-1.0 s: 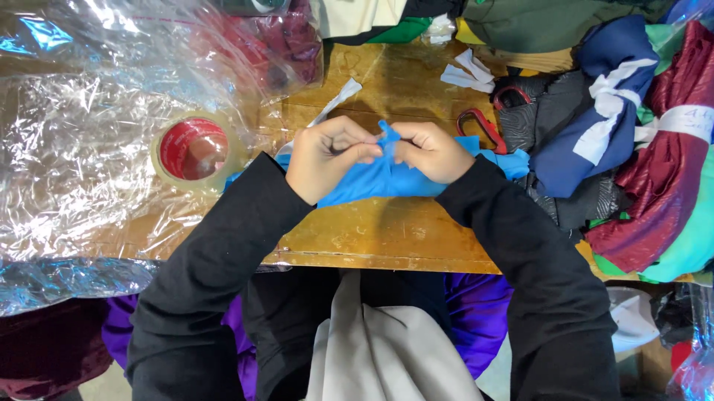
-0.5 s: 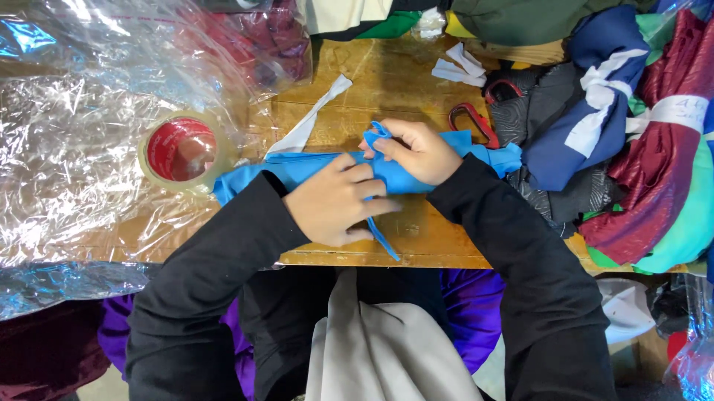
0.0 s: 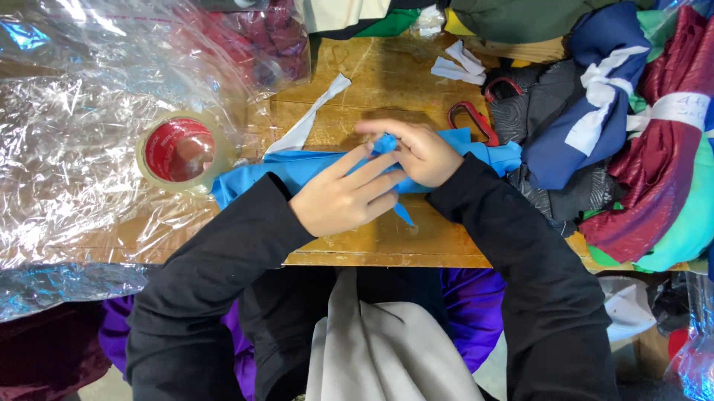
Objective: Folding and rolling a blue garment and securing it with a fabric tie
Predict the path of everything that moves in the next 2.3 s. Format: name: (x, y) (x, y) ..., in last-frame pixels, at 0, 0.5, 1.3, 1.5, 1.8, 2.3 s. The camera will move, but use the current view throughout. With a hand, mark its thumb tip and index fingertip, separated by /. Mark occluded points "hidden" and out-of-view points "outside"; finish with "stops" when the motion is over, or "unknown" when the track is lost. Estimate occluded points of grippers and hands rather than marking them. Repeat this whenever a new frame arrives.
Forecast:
rolled blue garment: (370, 168) (370, 169) (378, 135) stops
blue fabric tie strip: (385, 150) (379, 164) (391, 123) (392, 123) (391, 125) (385, 125)
left hand: (399, 189)/(389, 192) (375, 176)/(370, 179) (391, 122)/(381, 124) (386, 122)/(369, 117) (389, 125)/(388, 126) (376, 127)/(383, 135)
right hand: (389, 138)/(358, 124) (386, 164)/(368, 116) (398, 126)/(411, 119) (397, 127)/(410, 125) (396, 126)/(406, 128) (379, 135)/(390, 136)

